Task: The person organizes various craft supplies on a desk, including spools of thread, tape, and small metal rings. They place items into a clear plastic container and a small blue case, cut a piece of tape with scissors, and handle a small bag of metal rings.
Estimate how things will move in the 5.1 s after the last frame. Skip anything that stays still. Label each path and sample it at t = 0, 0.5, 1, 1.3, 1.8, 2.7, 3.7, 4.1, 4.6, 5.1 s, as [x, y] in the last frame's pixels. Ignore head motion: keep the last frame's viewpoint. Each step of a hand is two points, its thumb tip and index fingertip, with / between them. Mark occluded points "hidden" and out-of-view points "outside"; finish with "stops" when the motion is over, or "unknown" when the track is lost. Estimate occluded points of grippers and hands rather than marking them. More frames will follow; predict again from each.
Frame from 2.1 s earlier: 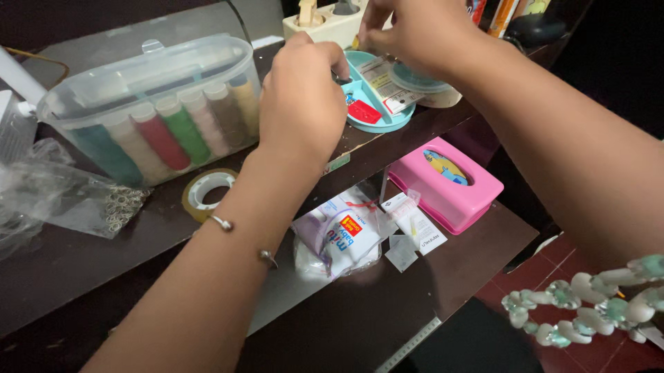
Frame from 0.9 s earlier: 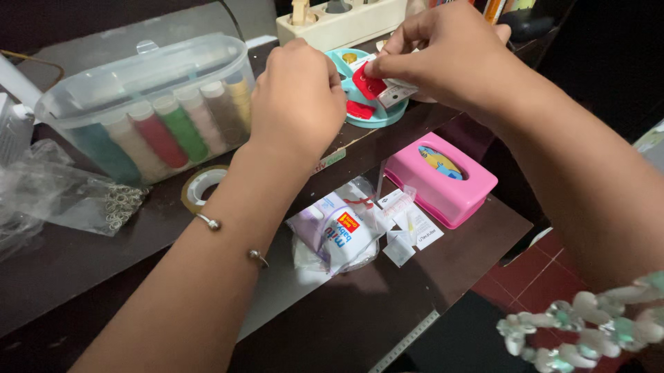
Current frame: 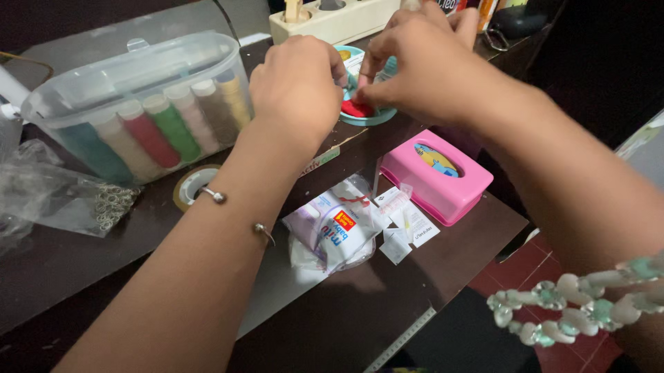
light blue sewing case with lid: [361, 86] [361, 86] [361, 86] [361, 86] [357, 86] [379, 81] [355, 74] [344, 62] stops
small red fabric piece: [358, 107] [347, 94] stops
small needle packet: [358, 64] [358, 64] [358, 64] [358, 64] [358, 64] [368, 69] [334, 59] [357, 33] stops
beige ribbon roll: [405, 85] [405, 85] [405, 85] [405, 85] [405, 85] [405, 85] [408, 68] [462, 48] [522, 104] [517, 70]
left hand: [329, 93]/[334, 86] [331, 87]/[319, 78] [323, 69]/[317, 66] [323, 55]/[307, 33] [307, 62]/[297, 53] [381, 76]/[337, 51] [351, 82]/[331, 34] [410, 89]/[408, 60] [449, 115]/[463, 136] [438, 71]/[452, 79]
right hand: [368, 106]/[375, 90] [348, 102]/[347, 89] [344, 84]/[341, 67] [369, 45]/[369, 27] [381, 81]/[394, 45] [409, 58]/[422, 24] [394, 95]/[411, 46] [439, 63]/[451, 27] [538, 99]/[485, 102] [508, 58]/[476, 100]

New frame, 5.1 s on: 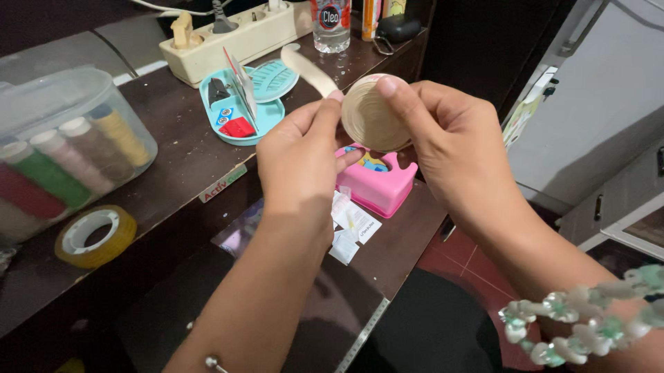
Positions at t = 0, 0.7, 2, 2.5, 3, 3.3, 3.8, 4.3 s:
beige ribbon roll: [378, 113] [377, 117] [343, 145] [225, 171] outside outside outside outside
left hand: [335, 97]/[353, 101] [304, 98]/[305, 112] [332, 102]/[335, 96] [216, 85]/[237, 84] outside outside outside outside
right hand: [390, 83]/[375, 121] [377, 126]/[376, 137] [352, 157]/[338, 139] [283, 115]/[263, 81] outside/[21, 34] outside [1, 116]/outside outside

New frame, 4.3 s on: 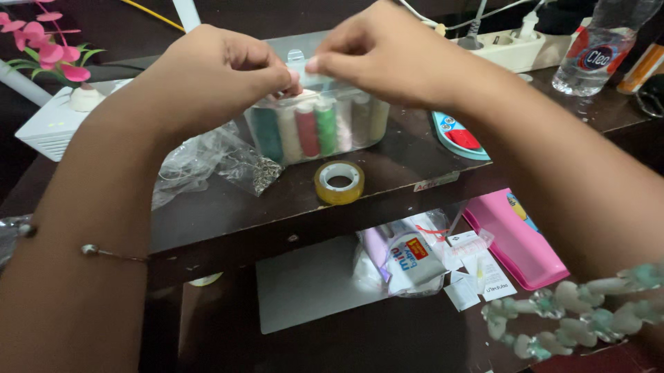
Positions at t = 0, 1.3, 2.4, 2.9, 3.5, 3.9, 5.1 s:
beige ribbon roll: [298, 99] [316, 114] stops
yellow clear tape roll: [339, 182] [312, 43] [445, 115] [472, 136] [478, 154] [483, 154] [480, 162]
left hand: [288, 77]/[292, 89] [281, 96]/[296, 92] [422, 125]/[428, 93] [476, 149]/[471, 111] [480, 169]/[479, 132] [472, 162]/[474, 130] [462, 169]/[470, 142]
right hand: [307, 68]/[307, 70] [311, 29]/[310, 52] [494, 104]/[441, 108] [514, 128]/[470, 132] [517, 147]/[486, 160] [531, 151]/[497, 163] [540, 149]/[488, 165]

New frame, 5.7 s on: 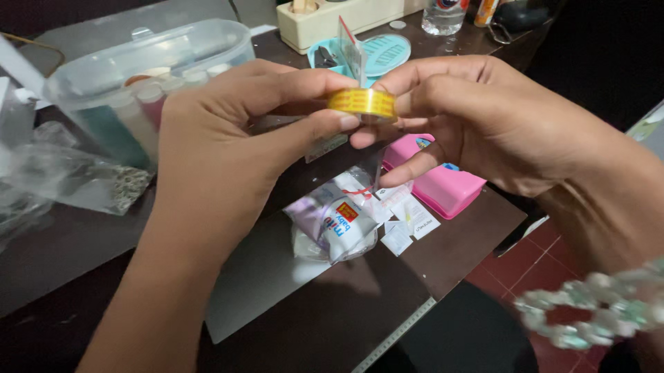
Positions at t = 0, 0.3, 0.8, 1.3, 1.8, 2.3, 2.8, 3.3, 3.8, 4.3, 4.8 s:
yellow clear tape roll: [362, 106] [351, 102] [302, 188] hidden hidden hidden hidden hidden hidden hidden hidden
left hand: [340, 115]/[340, 76] [325, 125]/[317, 82] [307, 247]/[272, 200] unknown
right hand: [409, 92]/[368, 107] [386, 77]/[359, 104] [357, 130]/[334, 123] unknown

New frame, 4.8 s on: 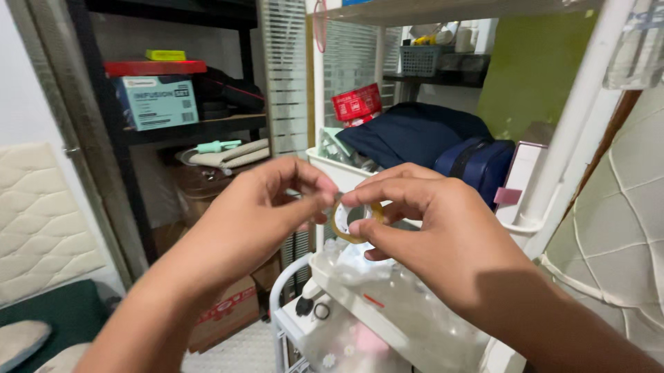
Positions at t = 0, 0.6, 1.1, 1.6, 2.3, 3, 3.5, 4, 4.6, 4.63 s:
yellow clear tape roll: [356, 218] [340, 179] [361, 185] [434, 239] hidden hidden hidden hidden hidden hidden
left hand: [330, 199]/[333, 197] [291, 14]/[290, 14] [298, 57]/[295, 60] [274, 71]/[291, 81] unknown
right hand: [358, 229]/[342, 212] [343, 188]/[327, 178] [361, 200]/[350, 186] [434, 242]/[430, 220] unknown

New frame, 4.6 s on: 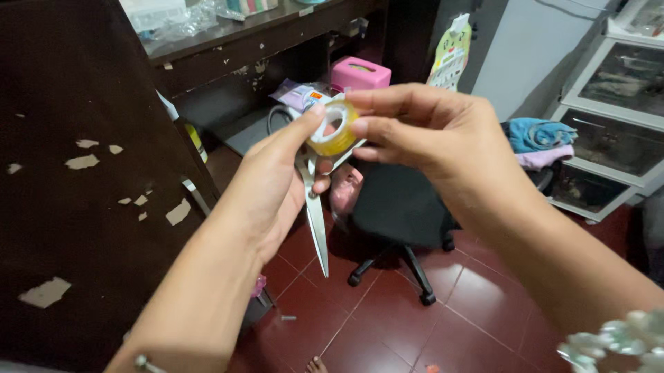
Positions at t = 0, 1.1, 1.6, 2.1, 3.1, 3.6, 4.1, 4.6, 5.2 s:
yellow clear tape roll: [332, 128] [292, 37] [296, 11] outside outside outside stops
black-handled scissors: [308, 183] [277, 75] [288, 42] [301, 17] outside outside outside stops
left hand: [313, 112]/[334, 126] [282, 23]/[300, 41] outside/[303, 12] outside outside outside outside outside outside
right hand: [366, 121]/[351, 101] [309, 24]/[306, 19] outside outside outside outside outside outside outside

